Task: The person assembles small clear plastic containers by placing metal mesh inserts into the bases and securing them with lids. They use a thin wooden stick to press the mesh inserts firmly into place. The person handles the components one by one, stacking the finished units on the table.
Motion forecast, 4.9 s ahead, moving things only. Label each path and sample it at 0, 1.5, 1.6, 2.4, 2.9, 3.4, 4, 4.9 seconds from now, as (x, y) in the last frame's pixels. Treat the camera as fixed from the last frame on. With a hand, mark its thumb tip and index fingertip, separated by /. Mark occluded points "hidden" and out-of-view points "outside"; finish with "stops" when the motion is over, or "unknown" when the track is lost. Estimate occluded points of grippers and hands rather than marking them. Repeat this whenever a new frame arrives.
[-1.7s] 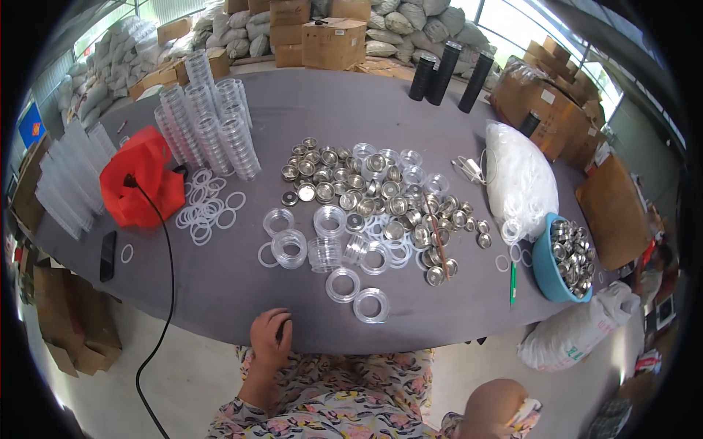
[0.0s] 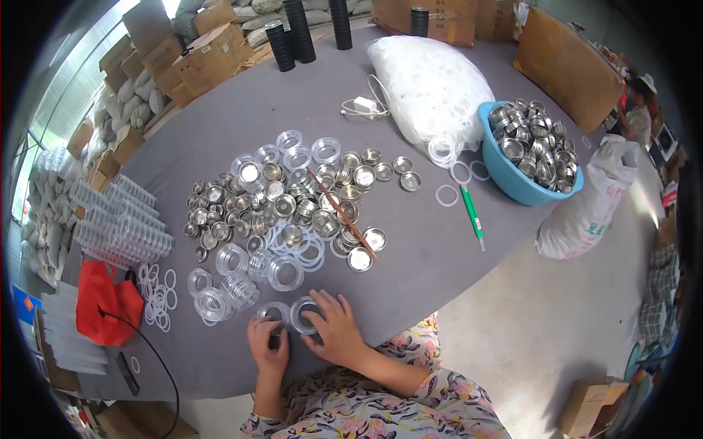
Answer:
clear plastic ring lid: (272, 317) (282, 328) (280, 331) (277, 319) (282, 325) (284, 333) stops
clear plastic ring lid: (306, 315) (319, 308) (320, 309) (316, 313) (317, 302) stops
short stack of clear plastic lids: (239, 291) (239, 291) (239, 291) (239, 291) (239, 291) (242, 289) (250, 304) (260, 309)
left hand: (284, 332)/(279, 324) (297, 332)/(276, 321) (293, 333)/(274, 323) (296, 333)/(267, 310) (303, 339)/(265, 309) (261, 301)/(234, 282) (256, 321)/(250, 315) (232, 300)/(222, 293)
right hand: (307, 335)/(307, 313) (319, 326)/(317, 294) (320, 326)/(317, 294) (314, 331)/(315, 301) (320, 321)/(316, 286) (321, 318)/(324, 287) (322, 316)/(324, 288) (324, 314)/(325, 288)

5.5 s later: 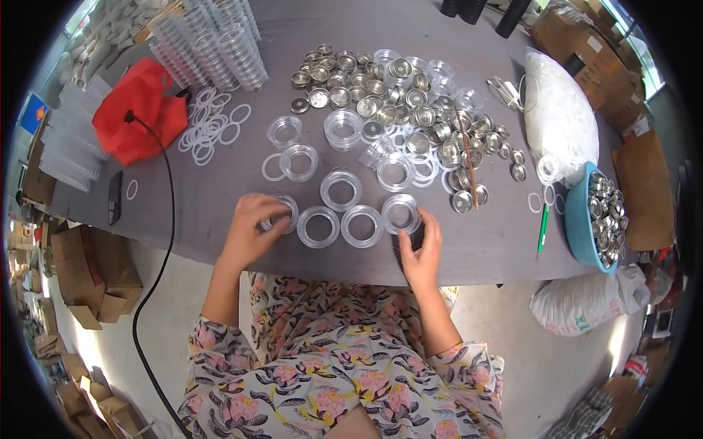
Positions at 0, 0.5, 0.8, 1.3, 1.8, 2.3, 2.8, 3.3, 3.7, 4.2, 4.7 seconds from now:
clear plastic ring lid: (299, 162) (307, 177) stops
clear plastic container base: (285, 131) (285, 131) (286, 129) (300, 141) stops
short stack of clear plastic bases: (343, 130) (343, 130) (343, 130) (345, 128) (375, 147) (417, 217) (442, 226) (438, 215) stops
clear plastic container base: hidden hidden hidden hidden hidden hidden (342, 128) (339, 145) stops
clear plastic container base: (377, 153) (377, 153) (377, 153) (377, 153) (377, 153) (377, 153) (377, 153) (376, 150) (311, 102) (267, 160) (273, 165)
left hand: (285, 221)/(284, 210) (319, 167)/(318, 156) (292, 146)/(291, 136) (345, 147)/(347, 132) (356, 148)/(362, 146) (398, 216)/(401, 207) (344, 146)/(345, 135) (367, 160)/(369, 141) (301, 115)/(300, 105) (272, 156)/(273, 144) (304, 113)/(295, 94)
right hand: (401, 232)/(419, 210) (402, 231)/(420, 209) (403, 232)/(420, 209) (401, 231)/(419, 209) (401, 234)/(434, 212) (388, 234)/(432, 203) (423, 229)/(461, 214) (423, 234)/(453, 216) (423, 234)/(451, 214) (430, 237)/(456, 218) (428, 256)/(450, 239)

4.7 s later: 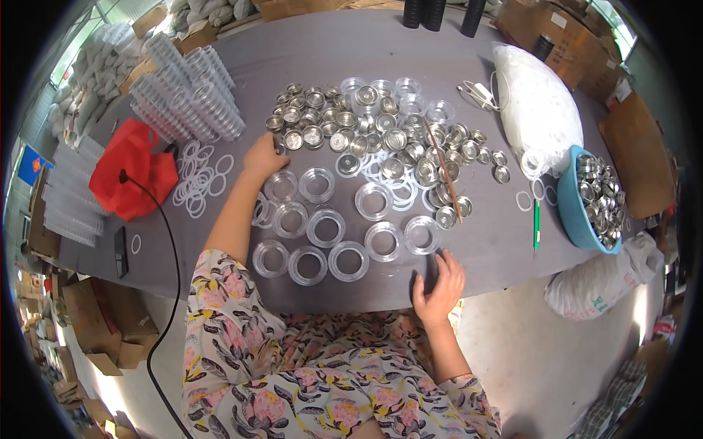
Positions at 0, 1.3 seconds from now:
round metal mesh insert: (279, 149) (249, 203)
left hand: (284, 154)/(273, 137) (263, 203)/(254, 197)

